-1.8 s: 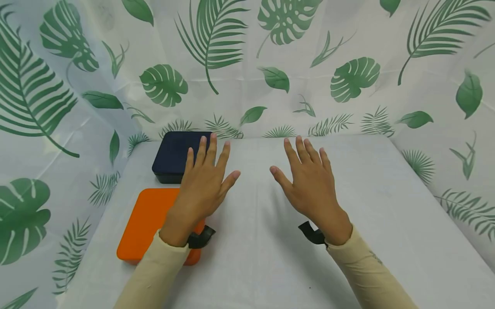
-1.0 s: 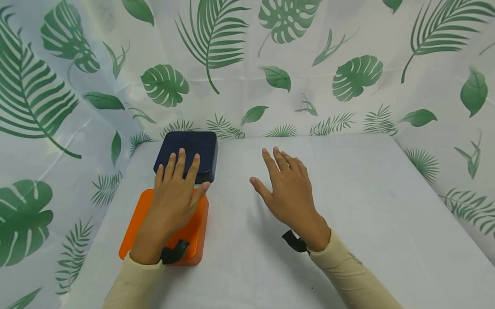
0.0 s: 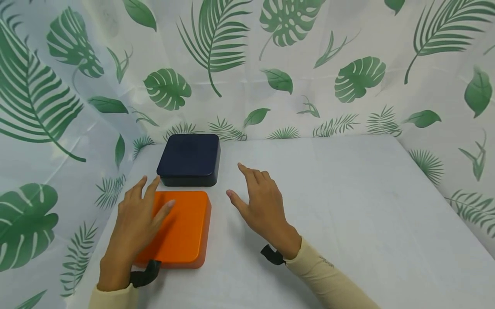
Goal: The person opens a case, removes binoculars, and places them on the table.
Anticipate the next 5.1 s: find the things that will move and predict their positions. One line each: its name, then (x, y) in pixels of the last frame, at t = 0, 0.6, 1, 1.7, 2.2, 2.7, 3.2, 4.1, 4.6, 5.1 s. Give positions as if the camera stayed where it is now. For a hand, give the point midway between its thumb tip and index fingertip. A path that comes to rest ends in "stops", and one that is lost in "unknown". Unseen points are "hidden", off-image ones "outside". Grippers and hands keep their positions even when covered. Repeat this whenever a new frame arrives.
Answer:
left hand: (175, 189) (162, 199) (157, 203) (154, 210) (154, 212) (154, 213) (154, 216) (153, 218) stops
right hand: (242, 178) (229, 187) (223, 195) (213, 209) (212, 214) stops

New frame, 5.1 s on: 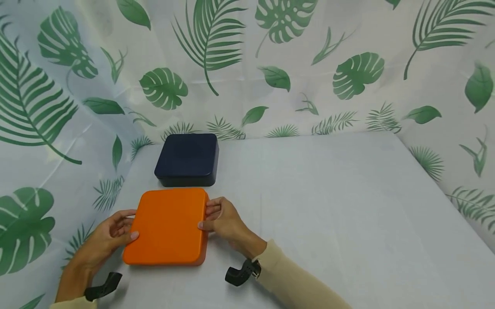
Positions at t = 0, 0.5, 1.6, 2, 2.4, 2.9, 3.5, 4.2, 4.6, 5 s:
orange square lid: (166, 226) (166, 226) (180, 223) (200, 221) (219, 220) (240, 220) (264, 221) (272, 228) stops
left hand: (149, 221) (147, 221) (158, 217) (178, 214) (196, 213) (217, 213) (241, 213) (252, 220) stops
right hand: (211, 215) (211, 215) (225, 211) (245, 210) (262, 211) (283, 211) (305, 212) (311, 220) stops

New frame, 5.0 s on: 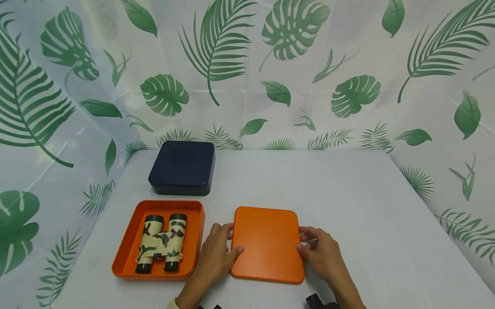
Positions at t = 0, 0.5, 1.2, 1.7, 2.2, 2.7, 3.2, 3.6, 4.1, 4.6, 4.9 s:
left hand: (247, 235) (251, 231) (225, 225) (199, 220) (173, 220) (166, 225) (164, 230) (166, 231) stops
right hand: (306, 237) (302, 223) (267, 218) (241, 220) (215, 225) (197, 227) (183, 231) stops

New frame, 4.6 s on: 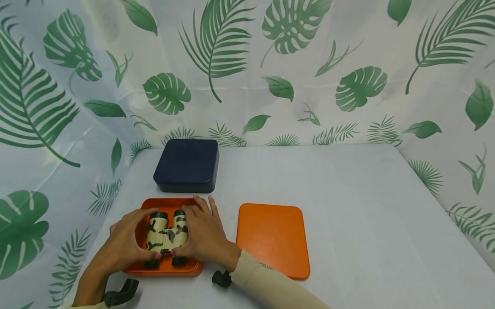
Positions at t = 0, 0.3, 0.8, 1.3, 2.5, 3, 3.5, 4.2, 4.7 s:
camouflage binoculars: (167, 239) (166, 239) (166, 236) (169, 229) (218, 224) (245, 227) (270, 231) (305, 233) (328, 236)
left hand: (172, 230) (172, 230) (171, 228) (172, 219) (219, 214) (246, 216) (272, 219) (306, 220) (330, 224)
right hand: (186, 227) (185, 228) (184, 226) (188, 218) (236, 213) (264, 217) (288, 221) (324, 224) (346, 229)

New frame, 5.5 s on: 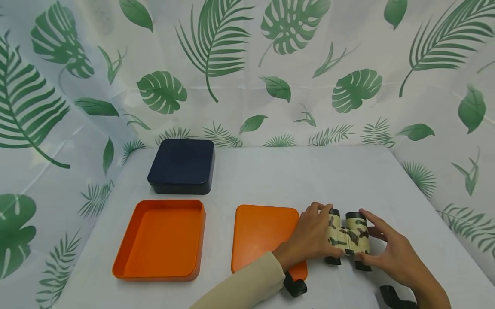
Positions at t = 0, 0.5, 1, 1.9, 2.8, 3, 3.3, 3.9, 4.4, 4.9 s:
left hand: (346, 227) (347, 226) (343, 218) (287, 194) (222, 170) (210, 166) (192, 160) (172, 156) stops
right hand: (363, 233) (362, 231) (358, 221) (307, 193) (241, 176) (233, 173) (224, 167) (217, 162) stops

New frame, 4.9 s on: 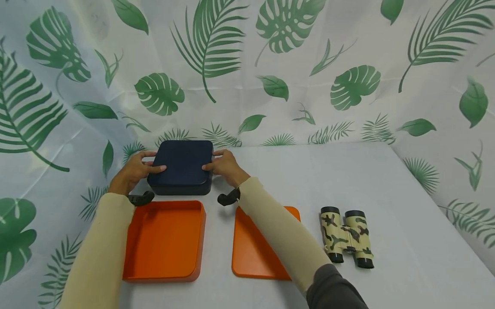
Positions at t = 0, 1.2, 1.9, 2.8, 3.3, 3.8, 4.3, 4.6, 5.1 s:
navy blue square lid: (181, 162) (182, 158) (202, 156) (247, 158) (259, 166) (258, 172) stops
left hand: (170, 159) (169, 155) (189, 153) (234, 154) (247, 163) (246, 171) (244, 164) (240, 158) (215, 151)
right hand: (217, 160) (218, 156) (239, 155) (283, 158) (293, 165) (291, 170) (289, 164) (279, 157) (253, 153)

